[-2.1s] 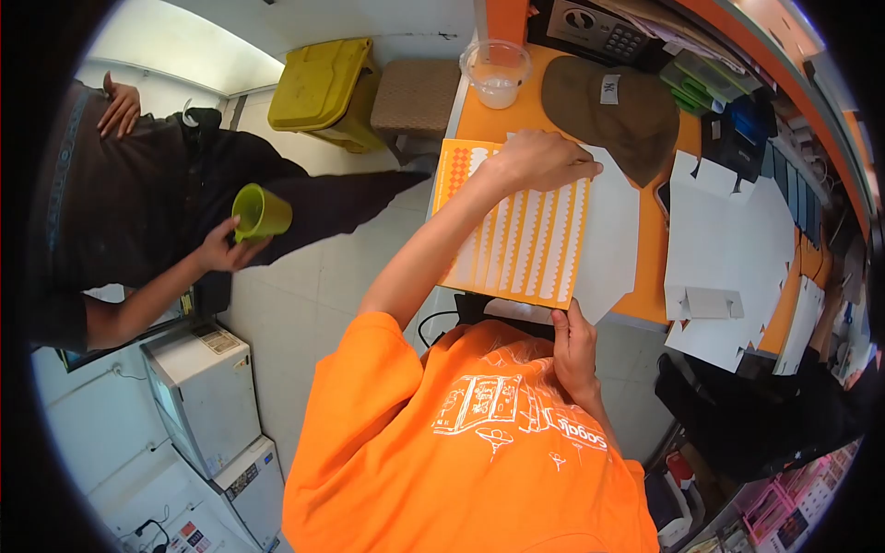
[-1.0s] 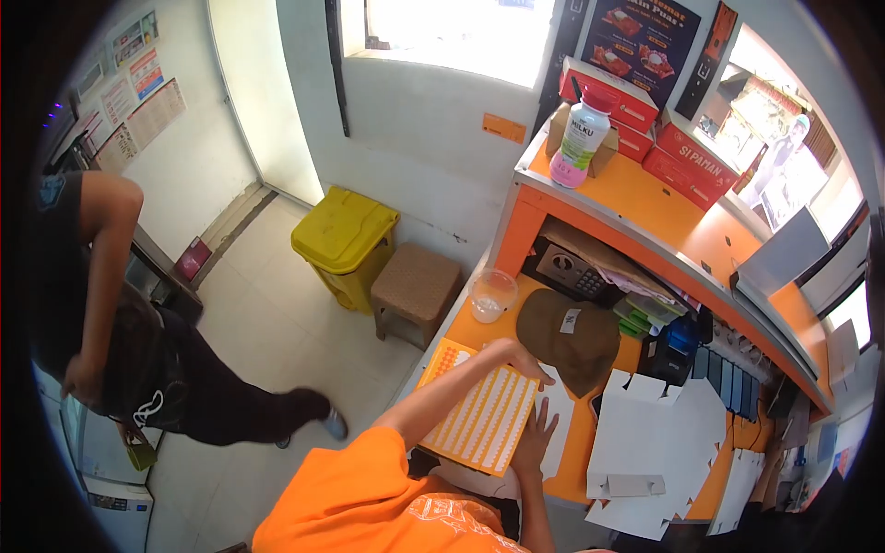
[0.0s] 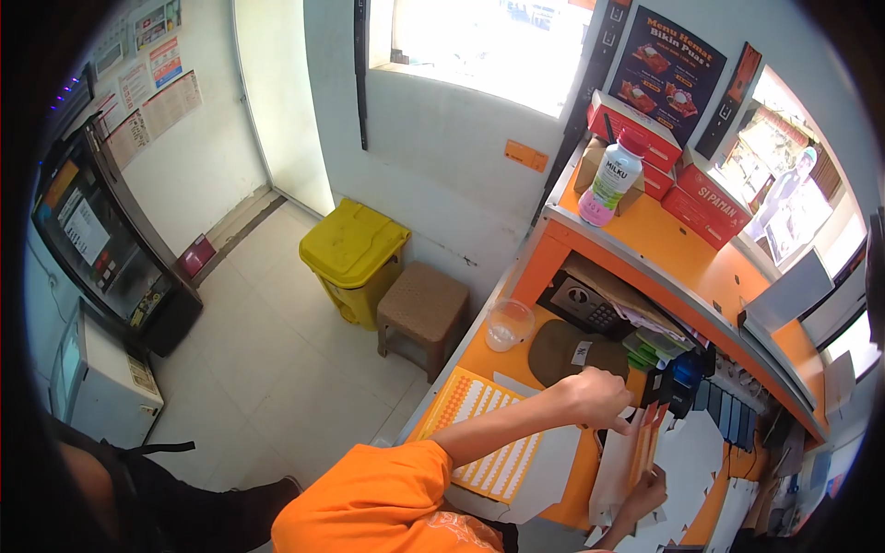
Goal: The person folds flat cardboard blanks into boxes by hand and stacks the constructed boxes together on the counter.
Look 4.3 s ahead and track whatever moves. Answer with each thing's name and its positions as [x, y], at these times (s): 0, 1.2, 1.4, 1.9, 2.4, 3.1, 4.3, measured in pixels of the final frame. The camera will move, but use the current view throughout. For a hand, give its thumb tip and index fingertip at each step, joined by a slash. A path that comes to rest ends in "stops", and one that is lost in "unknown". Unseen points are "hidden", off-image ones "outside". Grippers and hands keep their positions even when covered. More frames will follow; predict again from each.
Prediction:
cardboard box blank with orange, yellow and green sides: [636, 463] [651, 494] [650, 501] [635, 511] [626, 498] [642, 457] [658, 412]
left hand: [623, 435]/[609, 407] [665, 497]/[659, 488] [654, 502]/[659, 506] [655, 506]/[669, 505] [652, 507]/[672, 506] [703, 402]/[712, 397] [678, 507]/[706, 481]
right hand: [647, 474]/[651, 468] [725, 475]/[749, 447] [724, 478]/[728, 469] [688, 508]/[702, 487] [674, 513]/[674, 495] [633, 492]/[664, 486] [681, 492]/[727, 486]

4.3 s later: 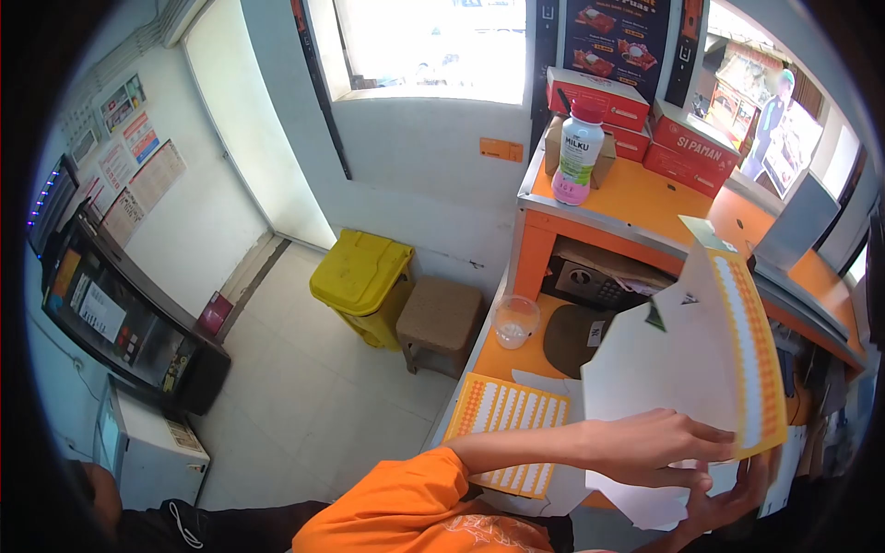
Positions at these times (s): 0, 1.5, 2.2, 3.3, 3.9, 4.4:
cardboard box blank with orange, yellow and green sides: [680, 380] [733, 436] [722, 410] [699, 458] [734, 474] [704, 470]
left hand: [699, 486]/[730, 454] [716, 432]/[731, 428] [721, 418]/[727, 421] [663, 515]/[688, 499] [677, 501]/[678, 500] [678, 492]/[694, 485]
right hand: [708, 465]/[757, 453] [680, 484]/[701, 485] [692, 474]/[710, 457] [736, 495]/[739, 449] [773, 493]/[785, 476] [712, 492]/[719, 490]

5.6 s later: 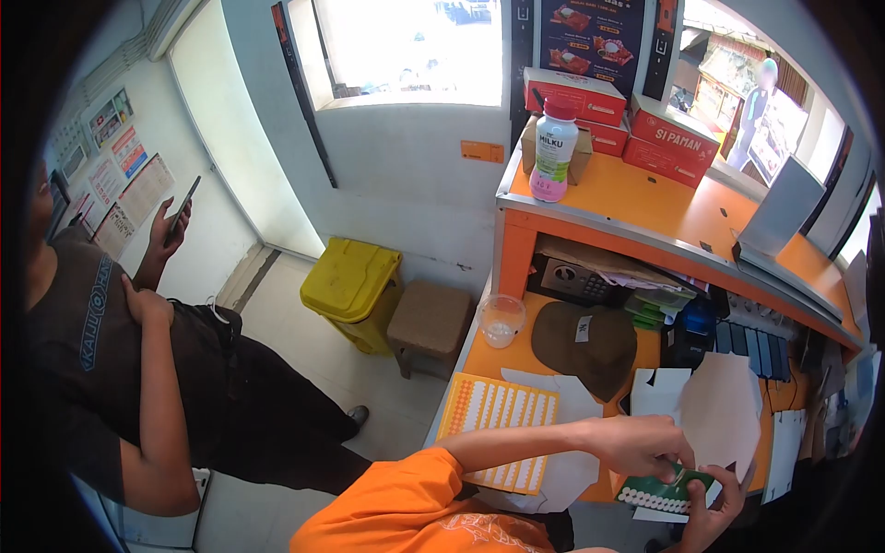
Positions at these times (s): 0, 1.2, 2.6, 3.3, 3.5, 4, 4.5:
cardboard box blank with orange, yellow and green sides: [696, 456] [593, 443] [582, 441] [573, 436] stops
left hand: [669, 477]/[683, 473] [610, 406]/[593, 387] [586, 405]/[580, 402] [579, 416]/[581, 399] [567, 421]/[580, 399] [579, 417]/[579, 401] [577, 418]/[578, 402]
right hand: [692, 479]/[704, 471] [585, 492]/[590, 483] [565, 503]/[566, 479] [577, 490]/[562, 477] [568, 495]/[551, 477] [561, 489]/[551, 476] [556, 487]/[547, 479]

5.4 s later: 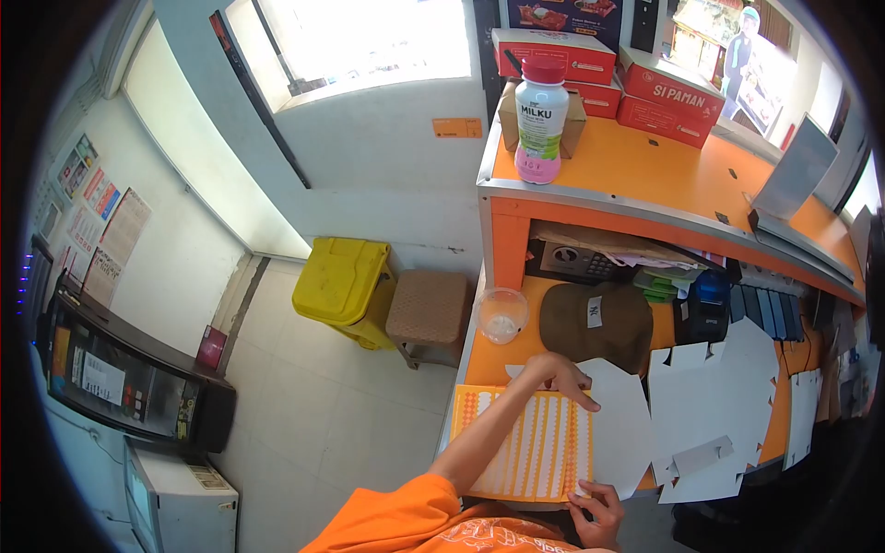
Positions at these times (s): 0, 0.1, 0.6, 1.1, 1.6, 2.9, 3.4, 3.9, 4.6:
right hand: [569, 502]/[576, 496] [568, 501]/[573, 501] [556, 504]/[598, 460] [563, 504]/[597, 448] [575, 486]/[576, 476] [576, 483]/[573, 481] [568, 484]/[566, 478] [579, 484]/[580, 479] [555, 487]/[557, 481]

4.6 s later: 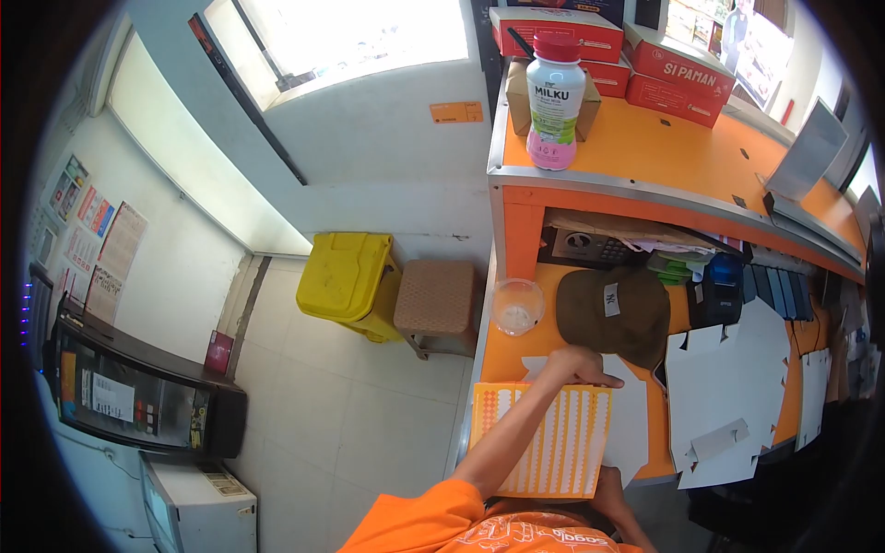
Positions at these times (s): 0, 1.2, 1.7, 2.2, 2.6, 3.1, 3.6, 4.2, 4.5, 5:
left hand: [623, 388]/[587, 391] [603, 410]/[596, 401] [607, 411]/[589, 397] [617, 384]/[594, 389] [615, 394]/[596, 400] [607, 395]/[593, 395] [598, 405]/[600, 392] [609, 410]/[599, 386] unknown
right hand: [576, 479]/[578, 473] [576, 492]/[576, 480] [572, 490]/[581, 470] [573, 490]/[583, 463] [575, 495]/[579, 477] [576, 494]/[579, 483] [586, 490]/[583, 480] [587, 423]/[602, 392] [588, 423]/[603, 394] [595, 416]/[611, 385]

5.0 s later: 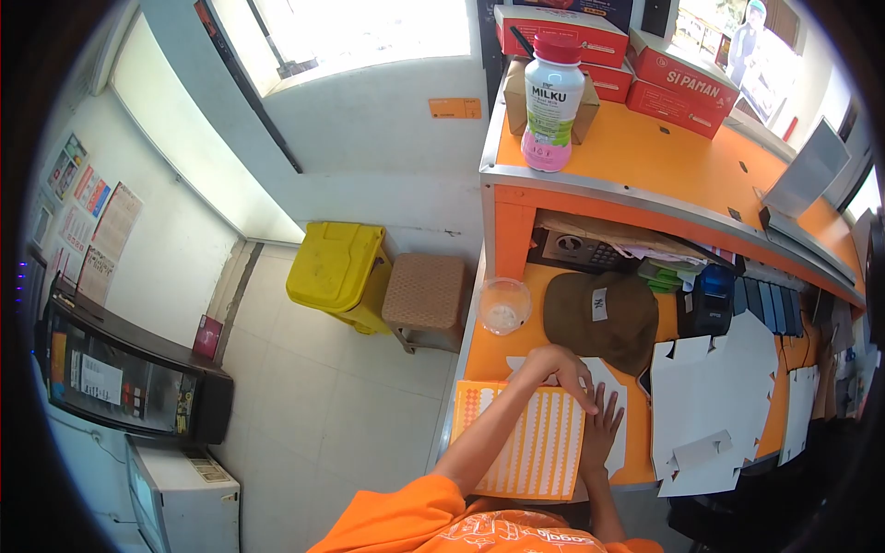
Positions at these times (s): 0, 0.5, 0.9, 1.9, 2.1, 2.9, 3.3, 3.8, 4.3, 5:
white cardboard box blank with orange side: [711, 405] [711, 405] [711, 408] [718, 397] [763, 400] hidden [788, 489] [733, 508] [745, 489] [748, 508]
right hand: [577, 420]/[595, 390] [582, 421]/[597, 395] [654, 420]/[667, 401] [731, 421]/[728, 424] [721, 447]/[727, 446] [782, 478]/[799, 457] [801, 469]/[833, 451] [749, 526]/[769, 468] [736, 492]/[753, 482] [730, 526]/[735, 512]

